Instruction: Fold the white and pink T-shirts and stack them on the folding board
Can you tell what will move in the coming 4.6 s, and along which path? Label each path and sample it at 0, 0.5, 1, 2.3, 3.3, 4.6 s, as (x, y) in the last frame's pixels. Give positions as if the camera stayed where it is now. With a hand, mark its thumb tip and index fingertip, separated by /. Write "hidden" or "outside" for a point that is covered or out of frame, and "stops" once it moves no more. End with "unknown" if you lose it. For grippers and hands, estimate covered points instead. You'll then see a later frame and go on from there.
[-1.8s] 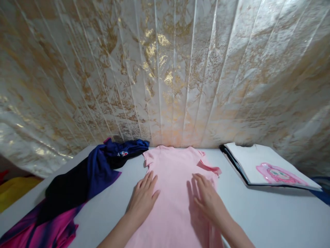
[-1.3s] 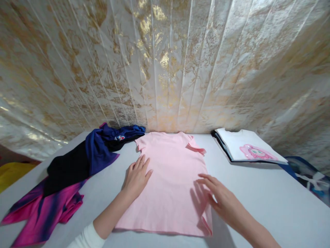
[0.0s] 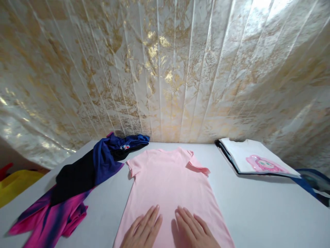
pink T-shirt: (170, 193) (170, 186) (170, 178) (168, 185) (178, 186) (175, 189)

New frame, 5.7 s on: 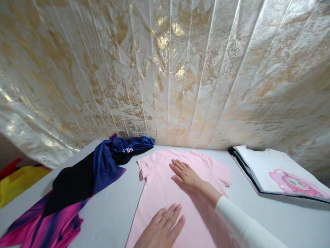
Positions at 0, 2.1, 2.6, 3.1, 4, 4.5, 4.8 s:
pink T-shirt: (180, 196) (180, 196) (180, 196) (180, 196) (185, 210) (183, 205) (180, 198)
right hand: (174, 175)/(171, 163) (200, 163)/(199, 154) (210, 245)/(205, 213) outside/(189, 239) outside outside outside

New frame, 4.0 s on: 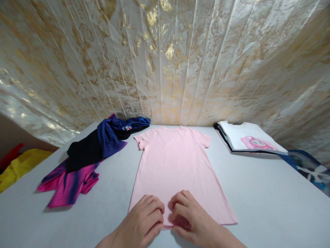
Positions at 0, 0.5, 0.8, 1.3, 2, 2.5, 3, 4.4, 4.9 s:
pink T-shirt: (176, 171) (176, 171) (173, 168) (173, 168) (173, 168) (173, 168) (173, 163) (182, 165) (181, 165)
left hand: (161, 221)/(162, 227) (159, 229)/(160, 236) (160, 192)/(166, 184) (165, 192)/(167, 173) (172, 141)/(169, 134) (156, 137)/(154, 131) (136, 138)/(134, 136) (165, 133)/(164, 130) (156, 135)/(159, 131)
right hand: (177, 231)/(173, 225) (177, 234)/(175, 235) (181, 192)/(173, 186) (176, 200)/(172, 175) (175, 139)/(176, 133) (182, 137)/(185, 131) (159, 154)/(153, 148) (163, 179)/(154, 181) (157, 202)/(151, 197)

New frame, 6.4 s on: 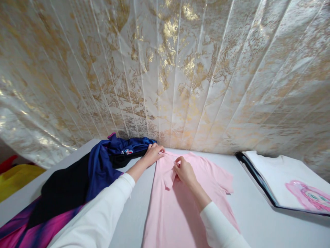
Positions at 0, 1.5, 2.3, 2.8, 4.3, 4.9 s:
pink T-shirt: (190, 198) (197, 222) (190, 206) (190, 206) (186, 200) (181, 198)
left hand: (165, 154)/(165, 150) outside outside outside/(158, 234) (181, 185)/(181, 171) (182, 187)/(182, 170)
right hand: (177, 164)/(176, 163) outside (156, 209)/(152, 190) (154, 167)/(156, 156) (196, 160)/(197, 158) (183, 158)/(184, 157)

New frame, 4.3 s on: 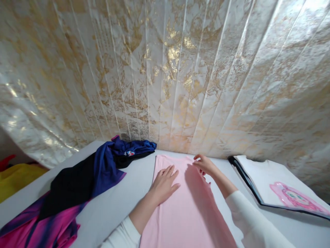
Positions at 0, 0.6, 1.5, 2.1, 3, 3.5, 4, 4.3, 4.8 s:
pink T-shirt: (183, 201) (178, 199) (177, 199) (177, 195) (176, 199) (174, 204) (173, 206) (173, 205) (174, 209)
left hand: (179, 184)/(179, 172) (179, 186)/(180, 171) (187, 183)/(190, 183) (174, 174)/(181, 174) (179, 175)/(184, 171) (204, 213)/(202, 215) outside outside outside
right hand: (192, 163)/(194, 161) (181, 160)/(181, 160) (192, 161)/(188, 160) (192, 160)/(187, 156) (191, 173)/(186, 166) (185, 175)/(184, 164) (185, 172)/(185, 162) (187, 167)/(185, 160) outside

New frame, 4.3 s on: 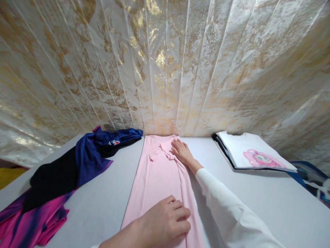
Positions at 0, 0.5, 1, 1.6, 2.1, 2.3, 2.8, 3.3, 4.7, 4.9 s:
pink T-shirt: (162, 183) (162, 192) (162, 193) (161, 197) (160, 194) (160, 191) (159, 190) (158, 191) (161, 195) (161, 195)
left hand: (187, 229)/(184, 230) (193, 223)/(191, 227) (193, 238)/(192, 236) (182, 230)/(188, 231) (185, 241)/(187, 241) outside outside outside/(192, 240) (149, 218)/(158, 200) (148, 203)/(152, 185)
right hand: (172, 149)/(171, 143) (202, 234)/(195, 216) (208, 247)/(202, 247) outside (186, 176)/(183, 173) (170, 159)/(170, 154) (168, 159)/(171, 154) (172, 153)/(170, 151) (170, 193)/(170, 174) (168, 192)/(170, 173)

